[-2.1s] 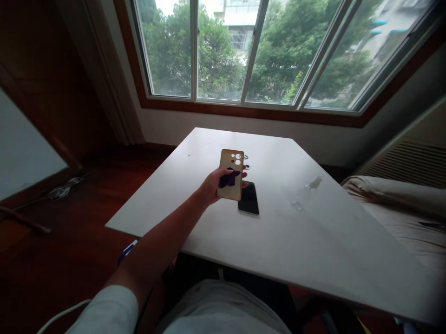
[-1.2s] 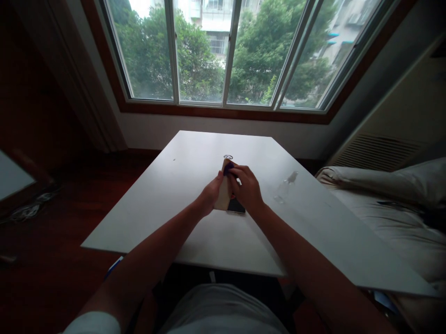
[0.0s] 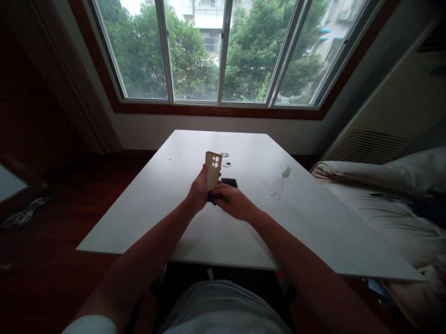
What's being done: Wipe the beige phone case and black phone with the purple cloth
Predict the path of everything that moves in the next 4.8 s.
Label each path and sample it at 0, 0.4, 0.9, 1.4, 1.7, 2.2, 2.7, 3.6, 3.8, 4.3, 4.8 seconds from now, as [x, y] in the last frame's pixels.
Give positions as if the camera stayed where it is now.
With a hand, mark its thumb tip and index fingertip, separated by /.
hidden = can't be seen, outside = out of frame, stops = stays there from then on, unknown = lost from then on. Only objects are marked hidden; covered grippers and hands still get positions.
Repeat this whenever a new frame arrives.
beige phone case: [213, 174] [216, 176] [222, 181] [216, 175] [213, 171] [215, 174] [216, 174] [221, 183] [223, 178] [218, 182] [219, 186]
purple cloth: [213, 197] [240, 169] [237, 171] [224, 183] [214, 192] [214, 200] [213, 194] [230, 178] [221, 189] [231, 182] [252, 169]
left hand: [205, 163]/[219, 168] [208, 164]/[222, 168] [220, 170]/[230, 168] unknown
right hand: [216, 200]/[210, 198] [242, 174]/[245, 168] [238, 176]/[239, 166] [225, 186]/[221, 183] [219, 196]/[215, 198] [219, 202]/[214, 206] [216, 197]/[213, 197] [229, 182]/[226, 180] [221, 193]/[218, 192] [234, 183]/[231, 182] [250, 171]/[255, 170]

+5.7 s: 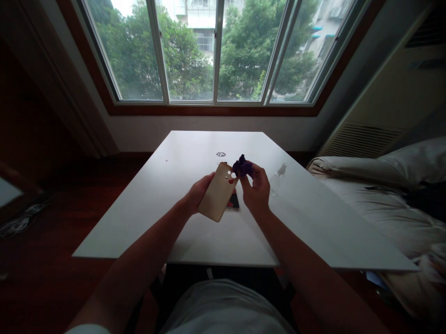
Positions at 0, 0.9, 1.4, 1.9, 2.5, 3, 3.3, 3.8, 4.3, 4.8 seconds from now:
beige phone case: [218, 192] [218, 191] [223, 184] [216, 179] [208, 174] [228, 181] [229, 190] [231, 185] [229, 183] [222, 178]
purple cloth: [242, 168] [238, 169] [238, 174] [223, 185] [231, 176] [249, 167] [247, 167] [258, 163] [240, 167] [220, 181]
left hand: [216, 172]/[233, 178] [226, 190]/[228, 167] [227, 192]/[228, 167] unknown
right hand: [241, 173]/[246, 167] [237, 175]/[236, 173] [232, 175]/[236, 181] [219, 188]/[223, 192] [228, 179]/[228, 176] [249, 171]/[249, 164] [248, 173]/[246, 166] [255, 168]/[255, 163] [237, 177]/[237, 166] [224, 191]/[216, 185]

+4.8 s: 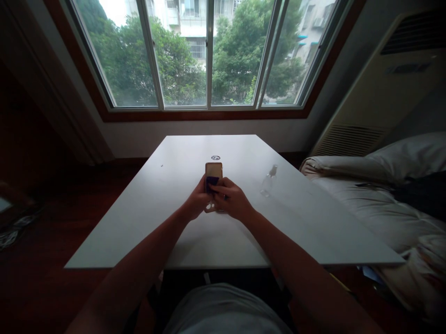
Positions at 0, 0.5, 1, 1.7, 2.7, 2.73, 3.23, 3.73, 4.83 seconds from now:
beige phone case: [214, 181] [217, 189] [214, 186] [200, 175] [204, 178] [205, 178] [206, 180] [207, 180] [201, 176]
purple cloth: [212, 185] [229, 171] [222, 176] [208, 191] [226, 175] [226, 176] [222, 176] [217, 180] [206, 197]
left hand: [217, 198]/[217, 175] [218, 198]/[221, 174] [215, 182]/[215, 170] [197, 172]/[200, 164] [199, 172]/[208, 168] [200, 172]/[208, 168] [200, 173]/[212, 174] [199, 173]/[212, 174] [196, 172]/[203, 168]
right hand: [216, 194]/[208, 188] [228, 181]/[224, 172] [222, 185]/[216, 179] [208, 198]/[204, 198] [231, 174]/[228, 172] [231, 175]/[228, 172] [226, 179]/[225, 175] [217, 185]/[218, 178] [207, 198]/[207, 203]

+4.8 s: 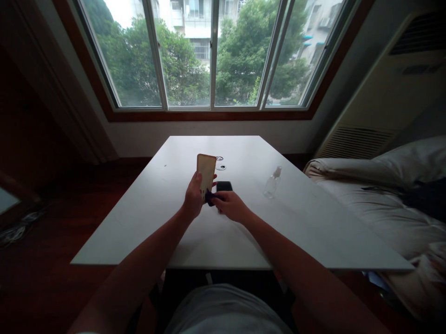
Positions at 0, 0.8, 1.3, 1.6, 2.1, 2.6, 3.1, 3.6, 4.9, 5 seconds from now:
beige phone case: [206, 176] [211, 177] [215, 186] [217, 187] [218, 193] stops
purple cloth: [210, 198] [216, 191] [232, 174] [231, 173] [231, 176] [229, 177] [236, 179] [235, 181] [230, 189] [229, 191]
left hand: [201, 173]/[208, 169] [207, 174]/[216, 176] [215, 178]/[218, 170] [216, 178]/[221, 171] [219, 180]/[223, 173] [221, 182]/[223, 174] [225, 188]/[227, 176] stops
right hand: [212, 199]/[211, 204] [220, 190]/[219, 192] [239, 176]/[234, 172] [235, 176]/[234, 173] [232, 179]/[234, 171] [230, 181]/[230, 172] [235, 180]/[235, 175] [234, 180]/[234, 178] [227, 185]/[229, 193] [225, 187]/[227, 195]

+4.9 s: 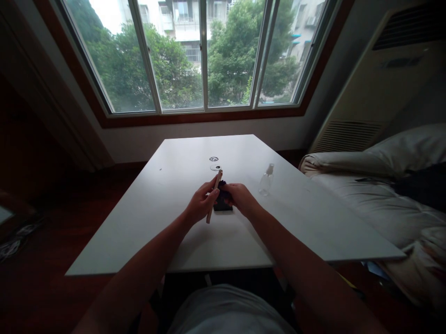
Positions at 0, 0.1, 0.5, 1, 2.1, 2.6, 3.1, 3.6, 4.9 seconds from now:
beige phone case: [213, 196] [213, 195] [214, 195] [217, 197] [216, 194] [211, 188] [204, 180] [201, 182] hidden
purple cloth: [223, 189] [222, 191] [223, 184] [231, 180] [225, 184] [218, 191] [206, 202] [204, 205] [230, 176]
left hand: [218, 190]/[219, 176] [217, 189]/[218, 175] [218, 189]/[219, 175] [221, 192]/[225, 182] [219, 195]/[219, 175] [212, 186]/[211, 169] [202, 179]/[200, 166] [195, 176]/[200, 168] unknown
right hand: [220, 185]/[222, 193] [218, 187]/[221, 195] [222, 181]/[223, 186] [231, 180]/[230, 176] [225, 181]/[221, 182] [216, 192]/[214, 194] [205, 202]/[205, 204] [204, 209]/[204, 208] [228, 176]/[231, 177]

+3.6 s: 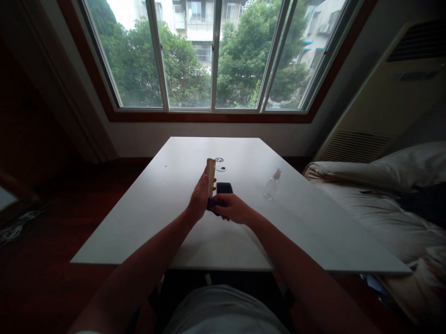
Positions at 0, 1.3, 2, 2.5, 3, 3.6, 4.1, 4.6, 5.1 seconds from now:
purple cloth: [212, 204] [239, 178] [215, 198] [213, 208] [225, 187] [211, 197] [210, 198] [213, 204] [216, 191]
right hand: [212, 208]/[211, 208] [237, 177]/[240, 179] [214, 200]/[212, 198] [211, 205]/[210, 208] [228, 187]/[226, 185] [216, 201]/[211, 193] [214, 204]/[206, 198] [211, 209]/[209, 209] [221, 198]/[215, 192]

